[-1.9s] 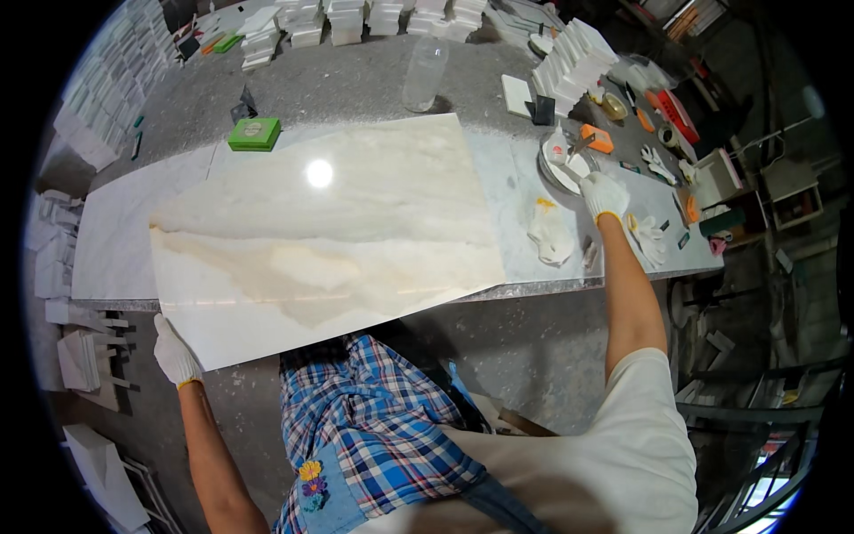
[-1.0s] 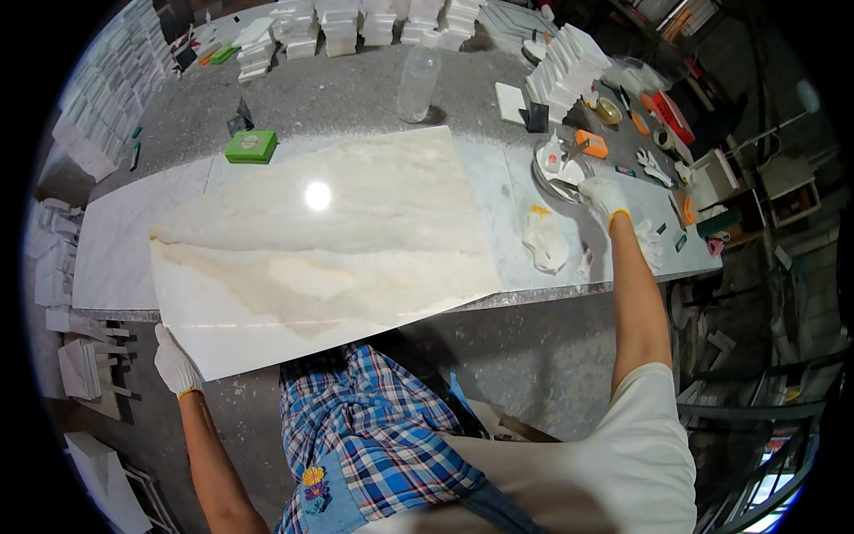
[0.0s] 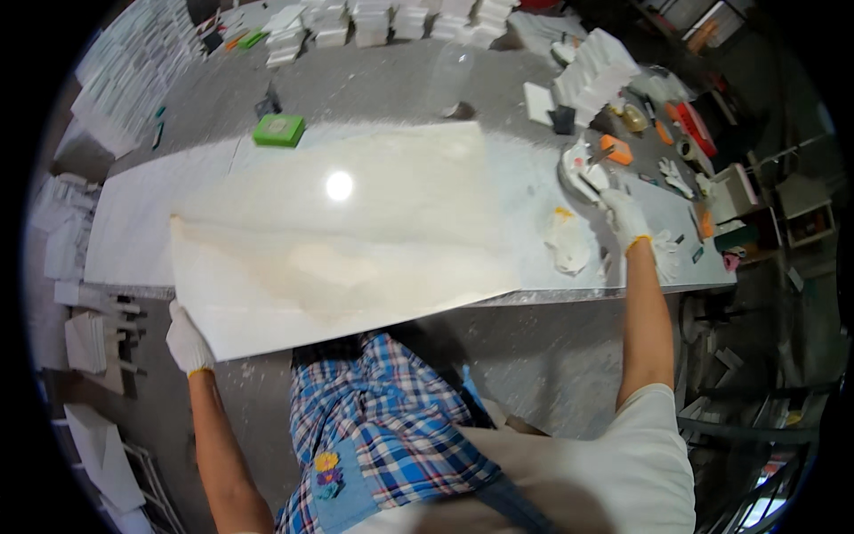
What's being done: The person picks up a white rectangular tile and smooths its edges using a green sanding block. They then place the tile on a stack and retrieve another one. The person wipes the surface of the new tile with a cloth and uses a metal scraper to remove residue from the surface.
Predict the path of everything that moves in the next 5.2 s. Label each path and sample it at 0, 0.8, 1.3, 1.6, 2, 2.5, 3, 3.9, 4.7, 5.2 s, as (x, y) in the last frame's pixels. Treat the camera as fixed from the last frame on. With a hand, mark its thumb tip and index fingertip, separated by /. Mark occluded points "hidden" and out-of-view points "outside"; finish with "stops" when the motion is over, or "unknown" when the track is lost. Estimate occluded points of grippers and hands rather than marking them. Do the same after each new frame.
metal scraper: (594, 191) (443, 237) (439, 239) (439, 240) (479, 230) (512, 254) (508, 252) (501, 256) (495, 250) (430, 247)
right hand: (604, 191)/(601, 194) (463, 237)/(460, 242) (460, 242)/(457, 242) (459, 241)/(455, 243) (497, 236)/(492, 238) (531, 261)/(525, 264) (525, 261)/(526, 255) (510, 275)/(518, 256) (503, 272)/(508, 258) (444, 272)/(443, 250)

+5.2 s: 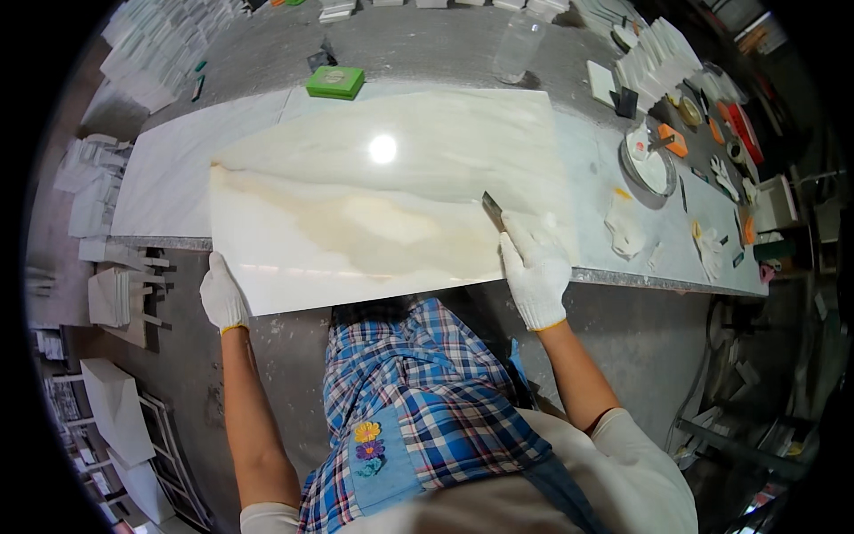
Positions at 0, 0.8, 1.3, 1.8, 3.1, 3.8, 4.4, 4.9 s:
large white marble tile with beige veins: (387, 199) (383, 198) (393, 198) (399, 198) (381, 207) (368, 198) (359, 201) (354, 202)
metal scraper: (495, 212) (483, 200) (632, 164) (643, 172) (562, 172) (438, 193) (370, 216) (332, 210)
right hand: (507, 239)/(509, 217) (498, 229)/(495, 208) (647, 175)/(643, 174) (652, 179)/(650, 186) (580, 178)/(576, 181) (457, 199)/(456, 209) (387, 215)/(389, 223) (345, 212)/(349, 215)

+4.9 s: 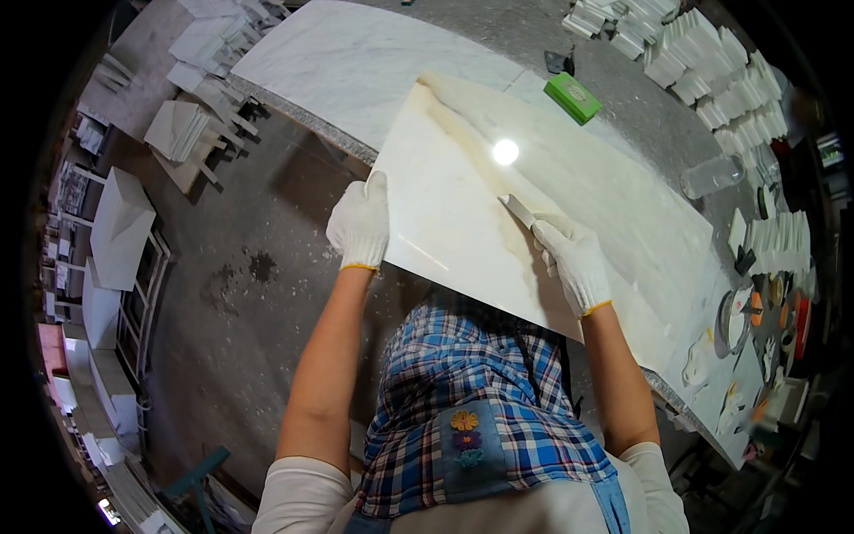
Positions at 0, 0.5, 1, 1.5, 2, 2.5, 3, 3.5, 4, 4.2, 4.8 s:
metal scraper: (522, 212) (520, 212) (520, 212) (528, 222) (527, 228) (526, 228) (532, 223) (512, 227) (513, 202) (506, 205) (533, 192)
right hand: (538, 224)/(532, 225) (536, 226)/(534, 222) (536, 226)/(534, 224) (547, 237)/(541, 232) (543, 245)/(542, 240) (544, 245)/(544, 237) (548, 242)/(551, 231) (526, 253)/(523, 237) (526, 232)/(523, 211) (519, 231)/(517, 220) (545, 217)/(545, 198)

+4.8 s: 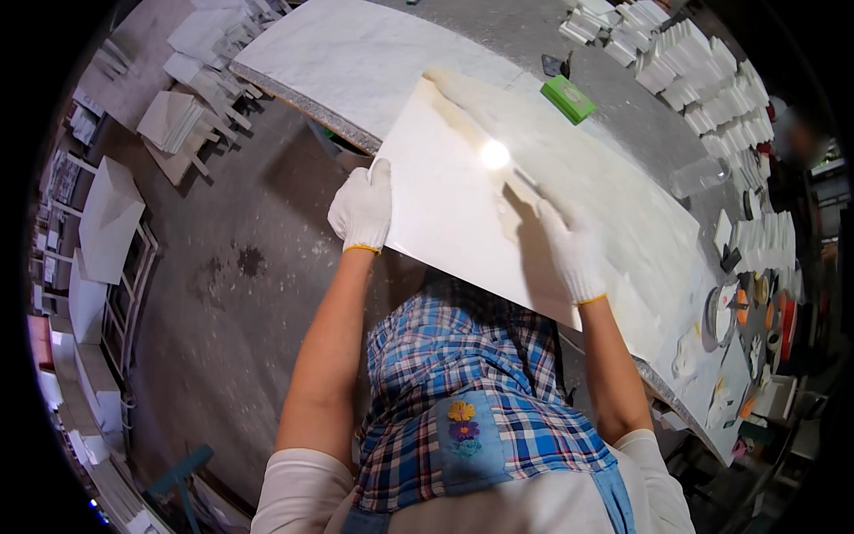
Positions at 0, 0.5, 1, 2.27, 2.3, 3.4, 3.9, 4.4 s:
large white marble tile with beige veins: (531, 207) (544, 216) (537, 224) (536, 212) (534, 212) hidden (527, 208) (530, 211)
metal scraper: (530, 184) (700, 292) (706, 313) (602, 251) (591, 246) (538, 215) (520, 217) (519, 214)
left hand: (383, 163)/(369, 186) (367, 159)/(353, 180) (363, 154)/(350, 174) (385, 141)/(369, 163) (387, 140)/(371, 163) unknown
right hand: (541, 208)/(541, 190) (703, 311)/(697, 309) (709, 325)/(706, 332) (618, 262)/(608, 265) (606, 258)/(595, 261) (551, 233)/(553, 224) (526, 249)/(526, 226) (523, 246)/(528, 228)

